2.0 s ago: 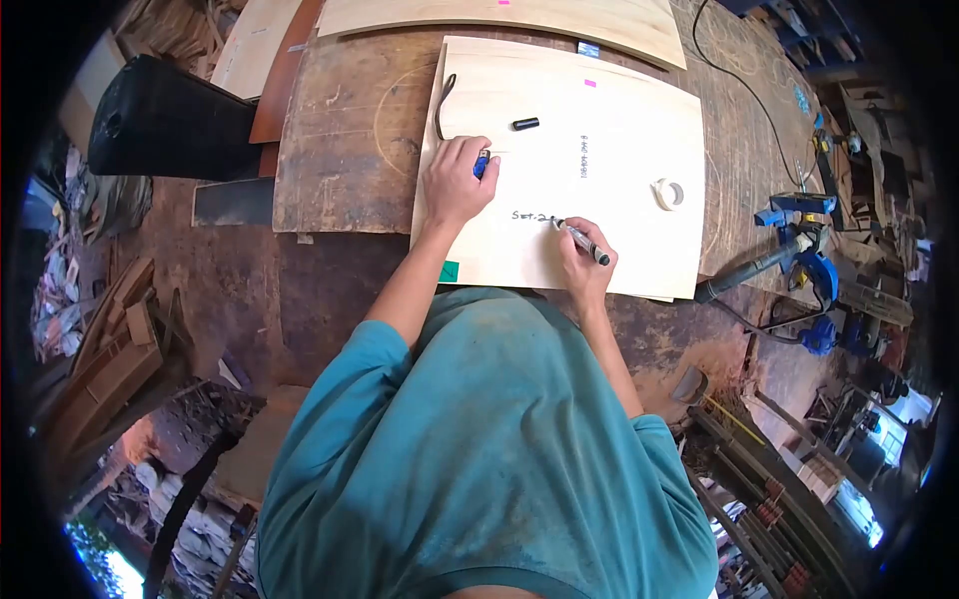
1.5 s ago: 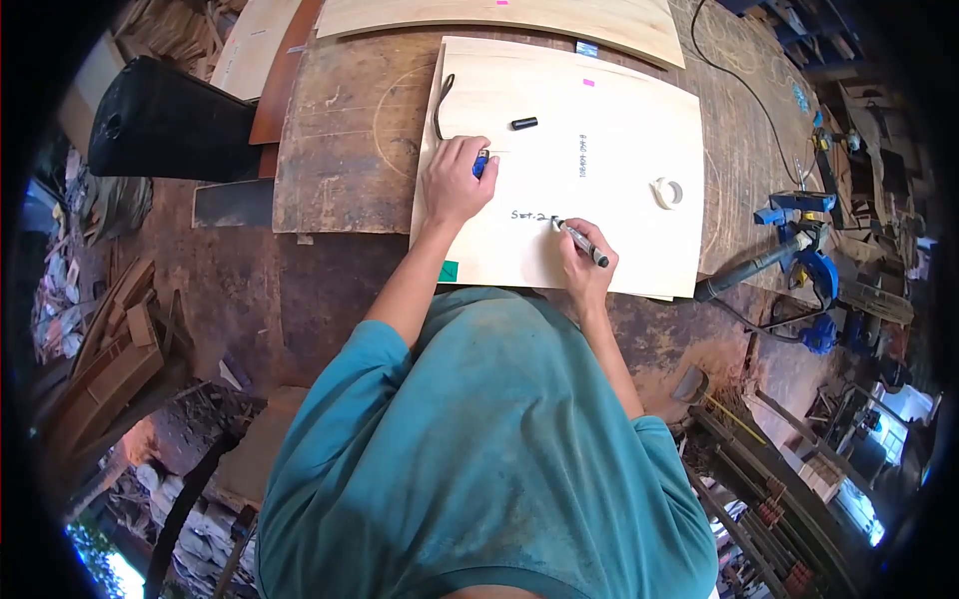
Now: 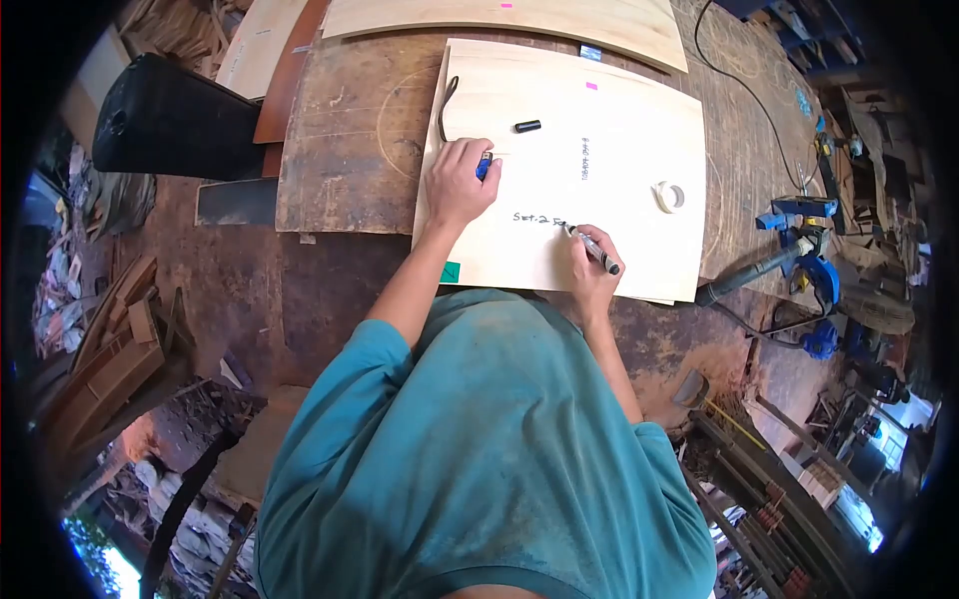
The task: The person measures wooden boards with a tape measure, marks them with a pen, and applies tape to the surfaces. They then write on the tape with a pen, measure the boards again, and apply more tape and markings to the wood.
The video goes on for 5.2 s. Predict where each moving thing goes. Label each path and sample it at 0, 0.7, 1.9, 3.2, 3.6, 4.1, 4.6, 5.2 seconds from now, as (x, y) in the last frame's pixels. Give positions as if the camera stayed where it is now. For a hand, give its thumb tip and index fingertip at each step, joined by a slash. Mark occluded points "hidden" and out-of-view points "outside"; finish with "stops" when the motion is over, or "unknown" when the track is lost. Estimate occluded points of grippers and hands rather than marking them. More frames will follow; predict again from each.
blue and black tape measure: hidden (482, 167) (484, 165) (479, 164) (480, 164) (481, 164) (563, 245) (679, 322)
grey and black marker pen: (593, 249) (595, 250) (604, 257) (607, 255) (608, 254) (608, 255) (630, 287) (693, 335)
right hand: (577, 238)/(578, 232) (579, 239)/(580, 231) (588, 245)/(589, 238) (593, 242)/(594, 235) (593, 243)/(594, 236) (593, 244)/(593, 236) (614, 280)/(620, 252) (672, 343)/(694, 302)

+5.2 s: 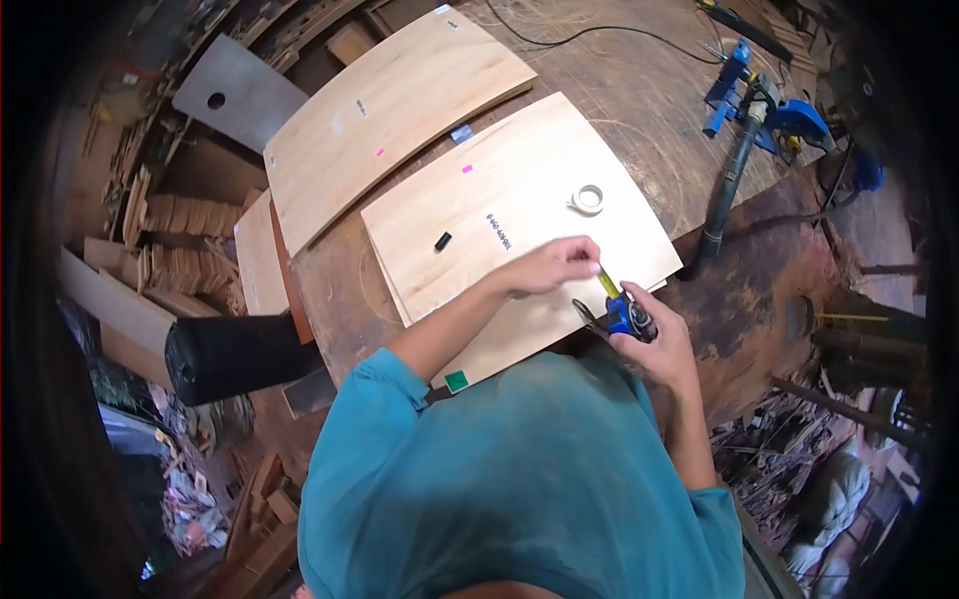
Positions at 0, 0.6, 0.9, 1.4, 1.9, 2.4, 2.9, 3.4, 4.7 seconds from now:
blue and black tape measure: (625, 316) (653, 372) stops
grey and black marker pen: (641, 319) (665, 375) (664, 377) (661, 375) stops
left hand: (591, 262)/(591, 260) (500, 116)/(493, 118) stops
right hand: (617, 343)/(628, 288) (651, 390)/(651, 352) (649, 392)/(650, 358) (644, 386)/(649, 352) stops

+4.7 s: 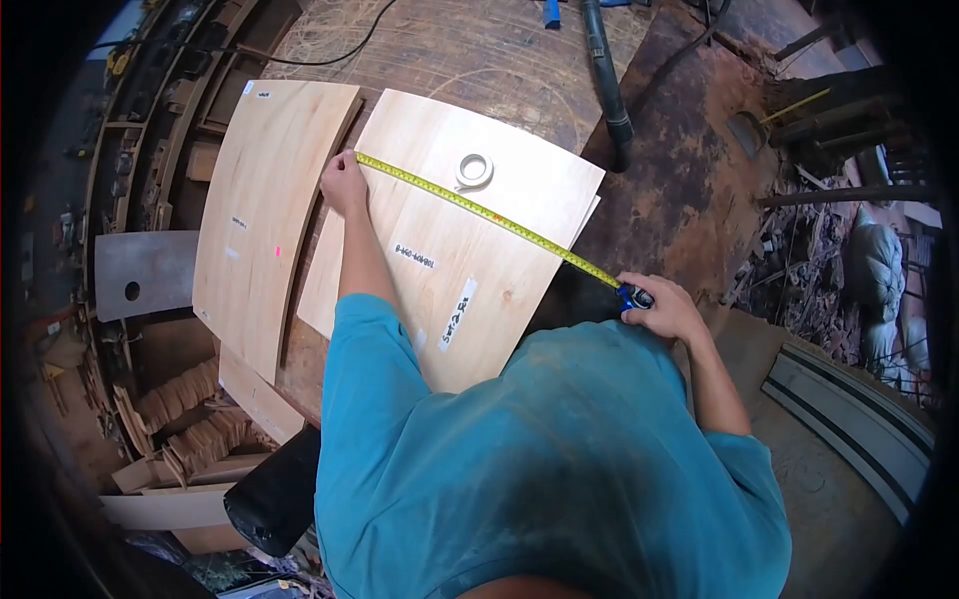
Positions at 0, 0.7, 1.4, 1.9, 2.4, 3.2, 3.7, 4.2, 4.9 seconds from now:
blue and black tape measure: (631, 298) (632, 297) (466, 378) (465, 401) (453, 403) (397, 354) stops
grey and black marker pen: (643, 298) (644, 297) (480, 369) (472, 394) (473, 340) (500, 268) (472, 273) (494, 275) (491, 280)
left hand: (349, 151)/(347, 155) (345, 152)/(344, 155) (420, 370)/(426, 359) (437, 398)/(445, 388) (426, 401)/(428, 383) (400, 344)/(387, 345) stops
right hand: (629, 319)/(624, 278) (631, 319)/(623, 279) (481, 407)/(443, 347) (475, 430)/(436, 383) (455, 363)/(443, 345) (489, 282)/(480, 275) (461, 288)/(449, 268) (469, 283)/(459, 275) (473, 296)/(471, 289)

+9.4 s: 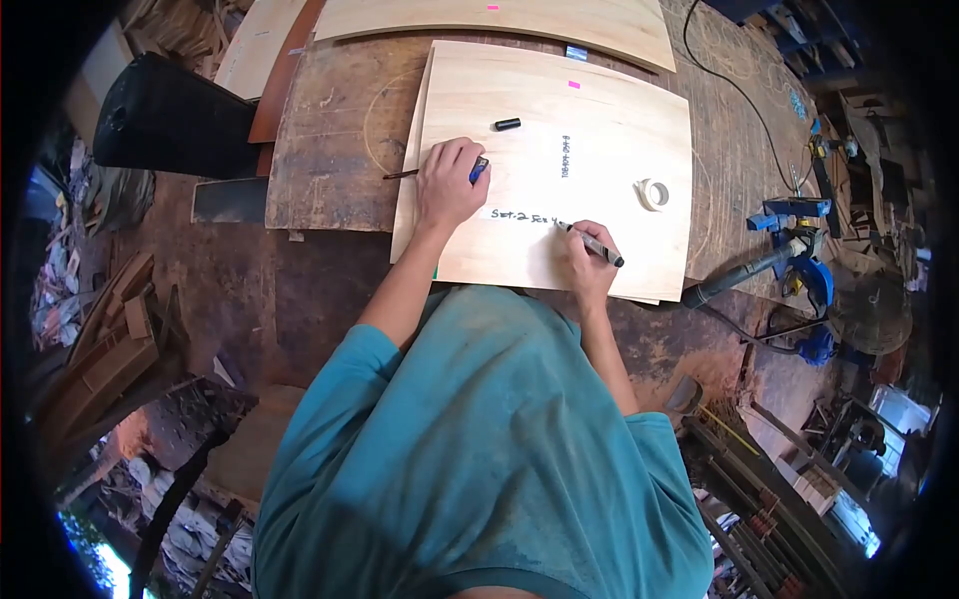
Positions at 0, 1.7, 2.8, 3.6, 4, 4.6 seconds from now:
grey and black marker pen: (596, 247) (594, 247) (656, 217) (676, 249) (698, 237) (682, 270)
roll of masking tape: (653, 195) (653, 195) (656, 198) (661, 236) (676, 235) hidden
right hand: (571, 233)/(572, 229) (574, 233)/(575, 229) (648, 209)/(661, 194) (646, 244)/(664, 221) (663, 236)/(675, 213) (667, 247)/(681, 233)

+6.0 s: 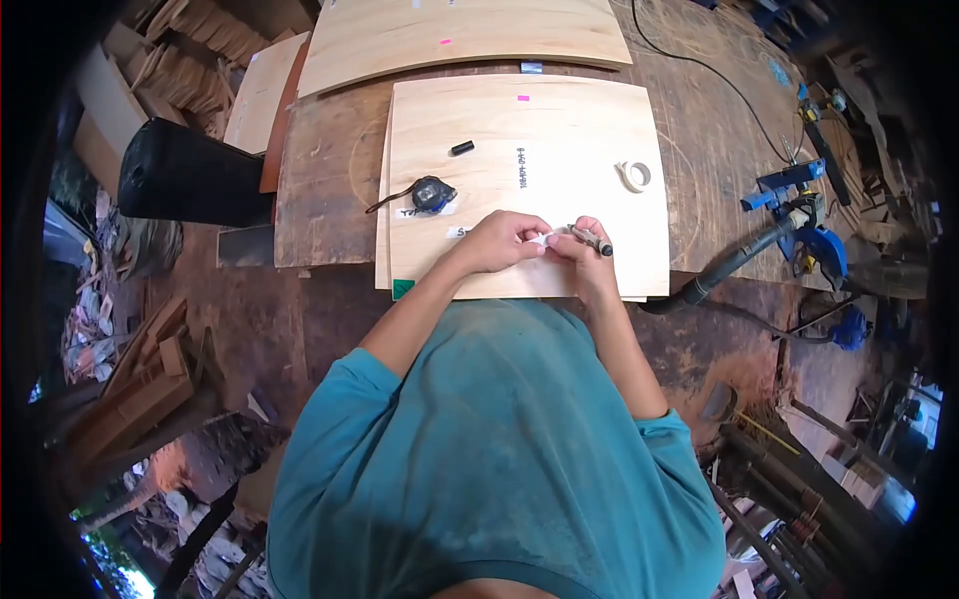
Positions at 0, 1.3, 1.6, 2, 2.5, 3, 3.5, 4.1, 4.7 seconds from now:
grey and black marker pen: (590, 240) (586, 236) (585, 236) (574, 239) (574, 239) (572, 238) (572, 238) (571, 239) (601, 241)
left hand: (540, 251)/(547, 237) (507, 253)/(513, 241) (508, 256)/(515, 242) (511, 257)/(517, 240) (513, 258)/(523, 238) (514, 258)/(528, 235) (514, 257)/(529, 234) stops
right hand: (554, 239)/(577, 226) (552, 227)/(572, 217) (550, 228)/(570, 218) (550, 227)/(567, 221) (554, 226)/(569, 220) (554, 227)/(569, 220) (555, 226)/(570, 219) (556, 225)/(571, 220) (572, 224)/(599, 218)

